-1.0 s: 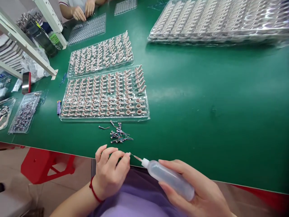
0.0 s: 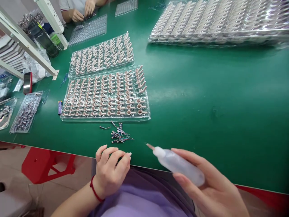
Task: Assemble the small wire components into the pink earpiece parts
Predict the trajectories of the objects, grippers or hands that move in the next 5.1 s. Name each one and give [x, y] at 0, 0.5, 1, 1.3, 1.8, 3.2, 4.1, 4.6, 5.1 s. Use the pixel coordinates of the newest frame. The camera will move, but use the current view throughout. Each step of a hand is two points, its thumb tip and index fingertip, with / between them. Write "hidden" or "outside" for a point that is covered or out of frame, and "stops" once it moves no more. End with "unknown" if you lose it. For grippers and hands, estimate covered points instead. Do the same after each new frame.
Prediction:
translucent glue bottle: [179, 165] [194, 145] stops
blue and orange utility knife: [60, 107] [60, 107] [60, 107] [60, 107] [60, 107] [60, 107] [60, 107] [80, 119] [121, 142]
pink earpiece part: [130, 154] [132, 178] [133, 173] [134, 172] [133, 171] [139, 126] [139, 95] hidden hidden
left hand: [126, 156]/[131, 157] [134, 174]/[133, 178] [135, 169]/[136, 174] [136, 169]/[136, 174] [137, 168]/[136, 173] [135, 127]/[138, 124] [137, 99]/[136, 99] [58, 106]/[56, 105] [118, 141]/[115, 137]
right hand: [173, 168]/[172, 153] [185, 160]/[213, 151] [143, 173]/[135, 172] [143, 172]/[136, 173] [142, 170]/[135, 174] [158, 173]/[155, 172] [172, 145]/[178, 128] unknown

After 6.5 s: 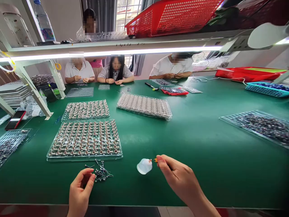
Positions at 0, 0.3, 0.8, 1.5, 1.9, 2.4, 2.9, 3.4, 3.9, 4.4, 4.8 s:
blue and orange utility knife: [158, 161] [158, 159] [157, 159] [157, 158] [170, 153] [186, 162] stops
pink earpiece part: hidden hidden hidden hidden hidden hidden hidden hidden [114, 141] [117, 193] [128, 200]
small wire component: hidden hidden hidden hidden hidden hidden hidden [119, 175] [123, 172] [128, 193] [130, 199]
left hand: [94, 176]/[93, 172] [94, 177]/[93, 173] [95, 177]/[93, 174] [95, 177]/[94, 174] [93, 174]/[94, 173] [93, 163]/[95, 164] [94, 166]/[96, 169] [118, 143]/[116, 145] [114, 142]/[115, 145] [118, 196]/[116, 195] [130, 205]/[127, 198]
right hand: [158, 158]/[162, 172] [159, 157]/[161, 170] [158, 157]/[160, 169] [159, 155]/[160, 169] [167, 154]/[168, 158] unknown

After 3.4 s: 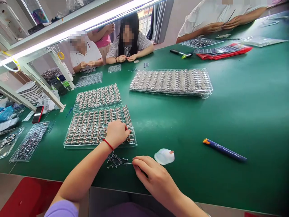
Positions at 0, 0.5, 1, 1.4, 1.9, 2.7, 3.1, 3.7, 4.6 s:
pink earpiece part: hidden [124, 129] [127, 182] [138, 190] [130, 189] [128, 186] [134, 189] [138, 196] [137, 203]
small wire component: [130, 163] [134, 162] [138, 183] [140, 190] [139, 190] [138, 189] [139, 190] [143, 195] [142, 199]
left hand: [130, 130]/[127, 132] [124, 130]/[125, 133] [128, 185]/[126, 184] [140, 196]/[137, 189] [128, 188]/[128, 188] [128, 189]/[124, 183] [130, 191]/[129, 187] [139, 204]/[136, 197] [139, 202]/[134, 203]
right hand: [137, 164]/[132, 166] [143, 165]/[137, 166] [148, 188]/[145, 189] [146, 194]/[143, 195] [151, 195]/[145, 196] [152, 196]/[143, 196] [149, 195]/[142, 198] [147, 197]/[146, 197] [141, 200]/[140, 202]

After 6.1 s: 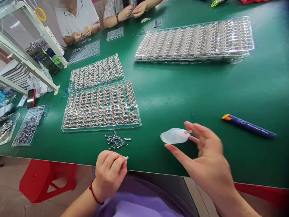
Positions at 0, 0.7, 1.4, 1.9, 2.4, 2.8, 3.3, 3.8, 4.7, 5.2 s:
translucent glue bottle: [175, 136] [161, 169] [160, 170] [171, 161] [173, 139] stops
pink earpiece part: [126, 159] [126, 155] [127, 155] [127, 155] [132, 183] [134, 178] [134, 177] [135, 180] [134, 106] hidden
left hand: [122, 161]/[127, 161] [124, 158]/[128, 158] [125, 158]/[128, 159] [123, 158]/[128, 158] [134, 178]/[134, 184] [135, 175]/[136, 182] [136, 175]/[136, 182] [135, 178]/[137, 180] [132, 108]/[132, 111] [129, 119]/[130, 121]
right hand: [171, 144]/[188, 127] [157, 173]/[154, 161] [155, 173]/[152, 161] [164, 164]/[163, 149] [174, 154]/[191, 140] [141, 177]/[136, 178] [140, 176]/[137, 179] [143, 178]/[137, 180] [158, 167]/[152, 168] [160, 166]/[153, 166]

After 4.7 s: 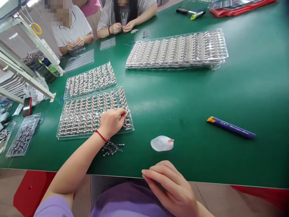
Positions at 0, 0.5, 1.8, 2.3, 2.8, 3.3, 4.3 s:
pink earpiece part: hidden [123, 124] [120, 130] [128, 168] [132, 178] [125, 174] [126, 173]
small wire component: hidden hidden [133, 154] [135, 168] [135, 178] stops
left hand: [125, 114]/[125, 118] [122, 126]/[123, 128] [120, 131]/[119, 134] [129, 175]/[126, 169] [135, 182]/[132, 177] [126, 178]/[120, 173] [127, 181]/[121, 177]
right hand: [150, 174]/[143, 175] [152, 173]/[144, 173] [144, 161]/[140, 161] [144, 173]/[140, 173] [142, 181]/[138, 184] [155, 183]/[145, 185] [155, 185]/[142, 186]

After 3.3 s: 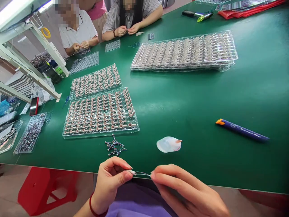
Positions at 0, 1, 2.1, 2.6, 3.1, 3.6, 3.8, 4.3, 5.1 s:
pink earpiece part: [132, 173] [133, 172] [133, 173] [138, 176] [140, 180] [145, 183] [145, 182] [140, 185] [141, 186]
small wire component: [145, 175] [145, 176] [145, 177] [145, 178] [146, 180] [151, 183] [152, 183] [150, 179] [151, 179]
left hand: [133, 177]/[127, 171] [134, 179]/[127, 175] [134, 180]/[128, 176] [141, 185]/[135, 179] [144, 185]/[142, 180] [147, 185]/[142, 185] [147, 183]/[143, 183] [145, 179]/[142, 184] [147, 180]/[142, 184]
right hand: [163, 182]/[154, 183] [163, 184]/[150, 184] [164, 184]/[152, 187] [159, 182]/[149, 184] [161, 184]/[149, 185] [157, 182]/[152, 185] [155, 183]/[152, 186] [154, 179]/[150, 181] [152, 180]/[147, 177]

